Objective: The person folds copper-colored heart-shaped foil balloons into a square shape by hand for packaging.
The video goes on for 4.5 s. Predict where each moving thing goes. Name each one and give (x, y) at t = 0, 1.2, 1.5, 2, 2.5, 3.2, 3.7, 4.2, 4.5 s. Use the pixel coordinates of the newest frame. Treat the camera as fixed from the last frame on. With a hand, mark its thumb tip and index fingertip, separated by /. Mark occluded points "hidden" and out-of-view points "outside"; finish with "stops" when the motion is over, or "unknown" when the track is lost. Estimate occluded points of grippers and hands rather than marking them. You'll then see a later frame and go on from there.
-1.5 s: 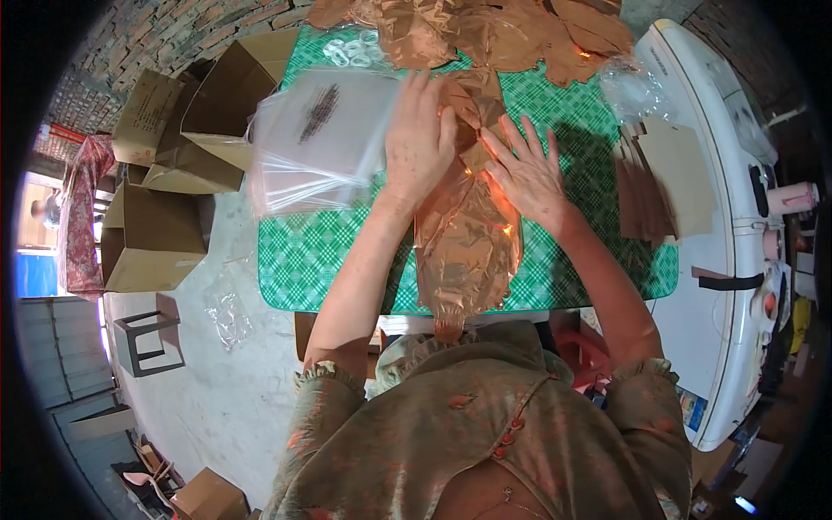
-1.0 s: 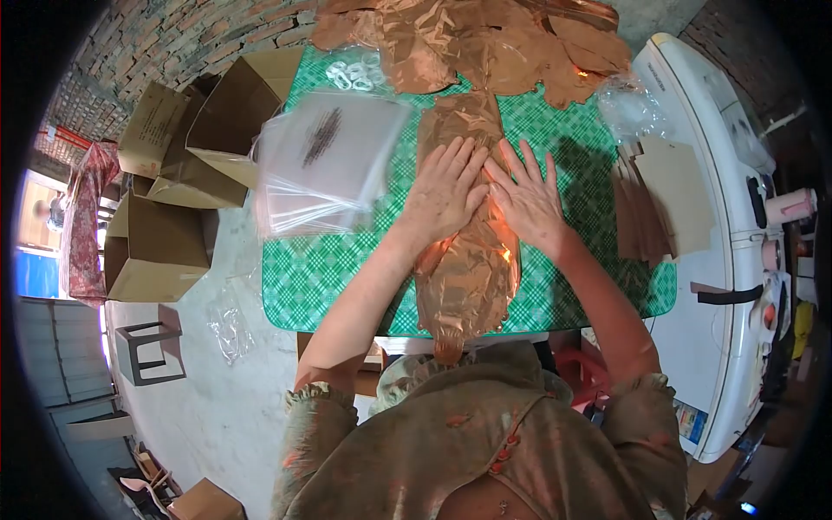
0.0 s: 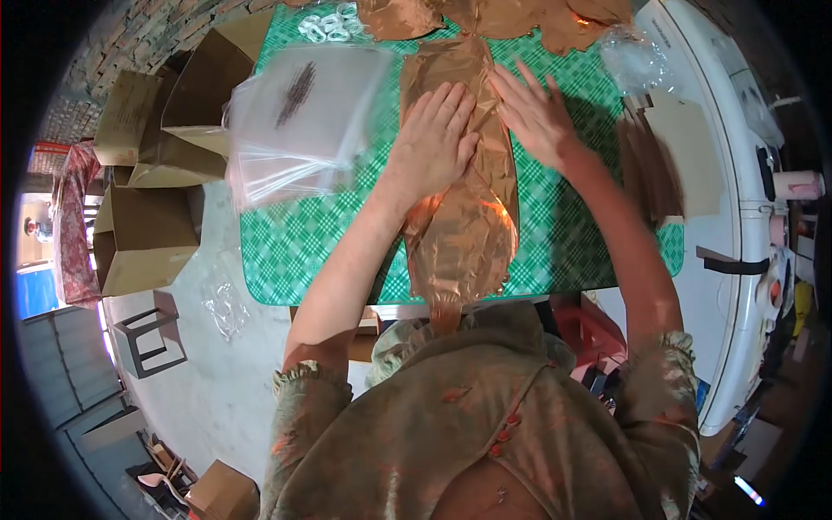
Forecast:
left hand: (474, 134)/(470, 95) (474, 132)/(475, 95) (471, 132)/(473, 98) (469, 134)/(473, 99) (471, 133)/(471, 100) (478, 142)/(471, 105) (471, 241)/(475, 184) (467, 130)/(466, 79) (463, 132)/(464, 84)
right hand: (500, 107)/(492, 73) (495, 174)/(491, 131) (492, 213)/(484, 161) (509, 269)/(495, 230) (458, 88)/(449, 62) (452, 94)/(438, 65) (446, 98)/(437, 64) (460, 96)/(442, 62) (467, 85)/(462, 41)

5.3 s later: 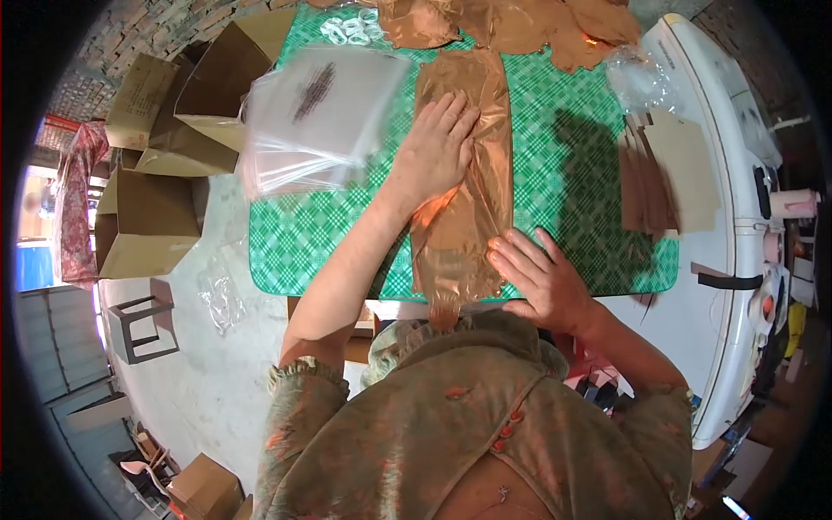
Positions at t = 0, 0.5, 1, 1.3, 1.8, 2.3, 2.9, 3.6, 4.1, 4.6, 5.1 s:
right hand: (507, 307)/(496, 255) (462, 295)/(447, 275) (472, 285)/(469, 271) (485, 265)/(477, 251) (496, 235)/(492, 218) (519, 222)/(525, 189) (512, 264)/(518, 220) (516, 183)/(508, 187) (509, 148)/(506, 161) (508, 164)/(512, 148) (500, 167)/(513, 147)

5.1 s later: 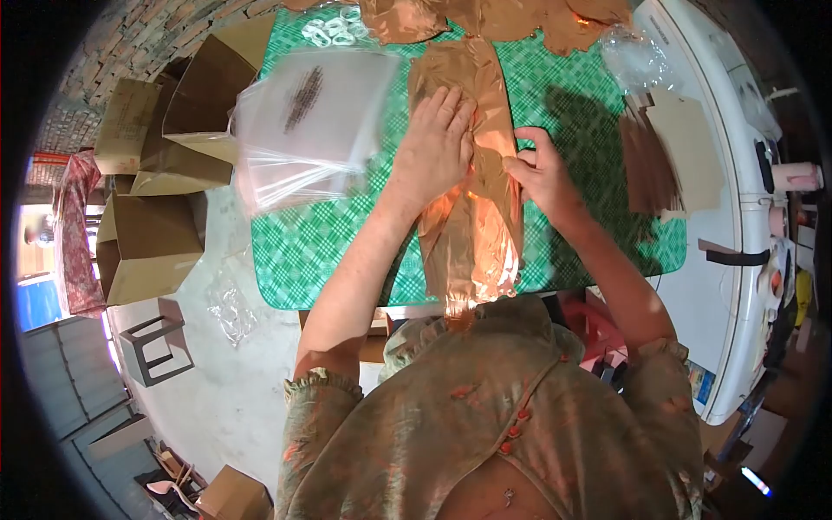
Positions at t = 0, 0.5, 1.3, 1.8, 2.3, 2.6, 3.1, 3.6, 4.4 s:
copper foil balloon: (471, 179) (468, 178) (479, 195) (491, 221) (494, 216) (495, 129) (486, 129) (481, 127) (469, 124)
left hand: (468, 133)/(472, 98) (469, 135)/(469, 100) (480, 156)/(482, 117) (492, 180)/(500, 131) (474, 190)/(480, 174) (458, 150)/(465, 153) (449, 191)/(437, 174) (445, 184)/(433, 184) (437, 184)/(426, 185)
right hand: (503, 160)/(514, 137) (523, 207)/(499, 188) (512, 226)/(493, 204) (520, 253)/(503, 230) (531, 249)/(509, 217) (513, 143)/(503, 142) (507, 135)/(494, 140) (502, 133)/(494, 141) (488, 128)/(495, 140)

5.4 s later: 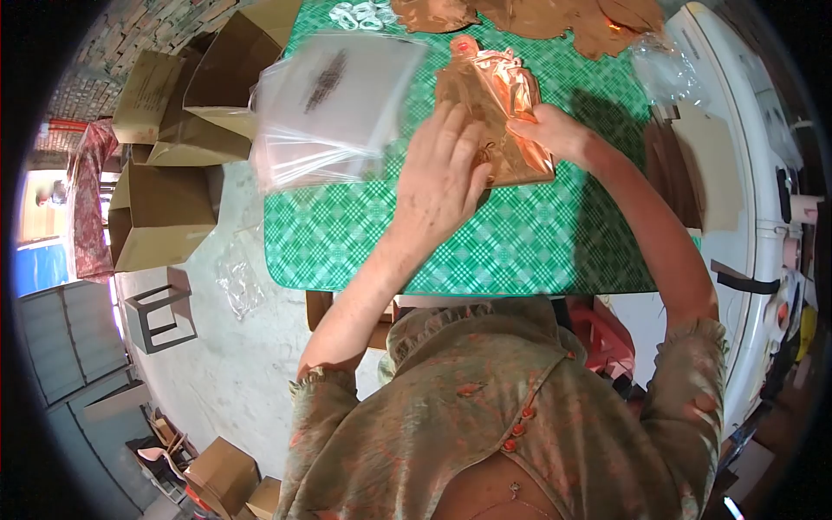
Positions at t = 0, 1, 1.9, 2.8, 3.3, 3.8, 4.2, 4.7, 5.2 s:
left hand: (489, 169)/(481, 125) (505, 174)/(514, 126) (520, 180)/(530, 129) (519, 185)/(522, 142) (518, 183)/(529, 139) (513, 172)/(521, 126) (526, 163)/(547, 130) (525, 142)/(542, 106) (502, 114)/(502, 63)
right hand: (507, 126)/(518, 135) (552, 173)/(568, 148) (545, 172)/(552, 153) (506, 156)/(522, 108) (532, 125)/(538, 87) (523, 229)/(535, 175) stops

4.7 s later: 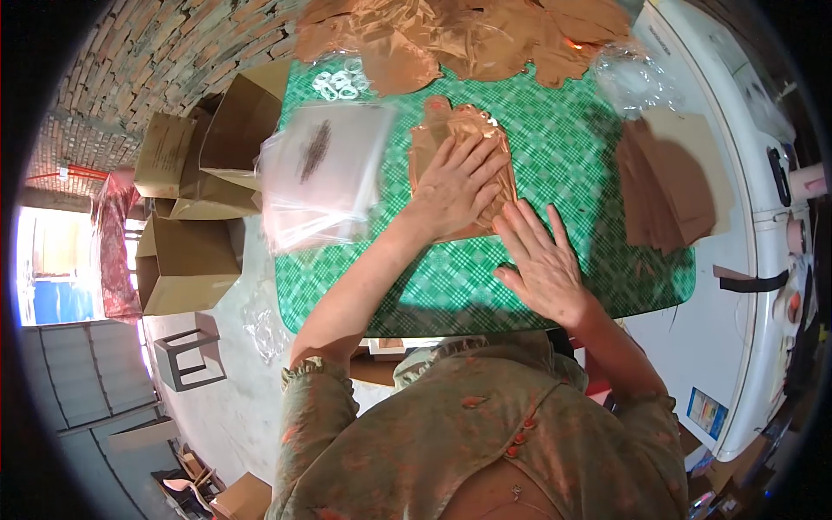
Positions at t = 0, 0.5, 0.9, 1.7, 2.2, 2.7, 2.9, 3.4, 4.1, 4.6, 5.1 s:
copper foil balloon: (462, 173) (464, 176) (459, 171) (463, 169) (458, 180) (481, 298) (482, 304) (478, 298) (482, 292) stops
left hand: (492, 188)/(504, 151) (461, 169)/(454, 120) (472, 229)/(469, 180) (474, 229)/(465, 177) (434, 185)/(380, 132) (444, 307)/(452, 295) (452, 332)/(473, 316) (449, 352)/(473, 313) (442, 283)/(445, 241) (449, 289)/(450, 242) unknown
right hand: (497, 272)/(502, 218) (496, 270)/(501, 217) (503, 238)/(508, 195) (461, 135)/(472, 125) (454, 137)/(451, 126) (521, 308)/(523, 282) (534, 324)/(526, 306) (520, 336)/(507, 311) (524, 331)/(512, 306) (529, 330)/(513, 305) (549, 328)/(531, 296)

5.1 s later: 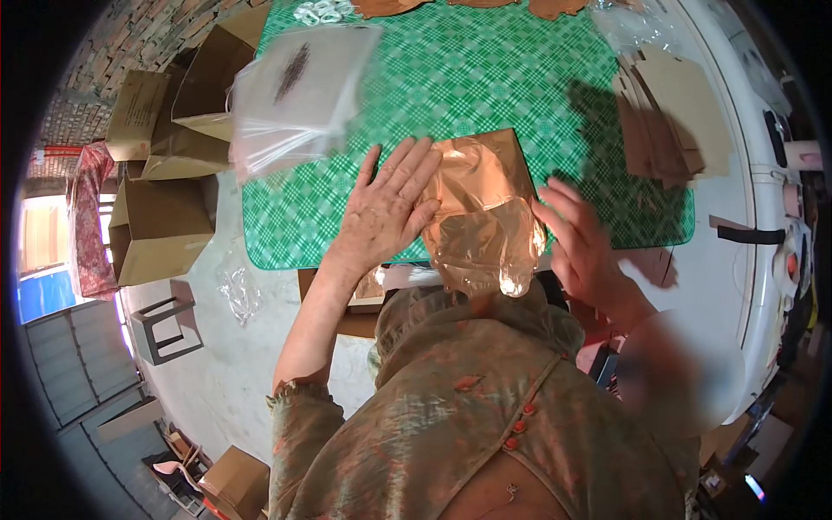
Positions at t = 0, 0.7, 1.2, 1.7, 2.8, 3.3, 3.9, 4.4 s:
copper foil balloon: (479, 207) (483, 207) (485, 205) (483, 182) (471, 199) (470, 199) (467, 195) (468, 192)
right hand: (550, 251)/(531, 207) (500, 197)/(498, 137) (502, 192)/(503, 135) (522, 168)/(533, 119) (519, 258)/(517, 221) (522, 263)/(524, 233) (513, 269)/(519, 230) (509, 266)/(514, 223)

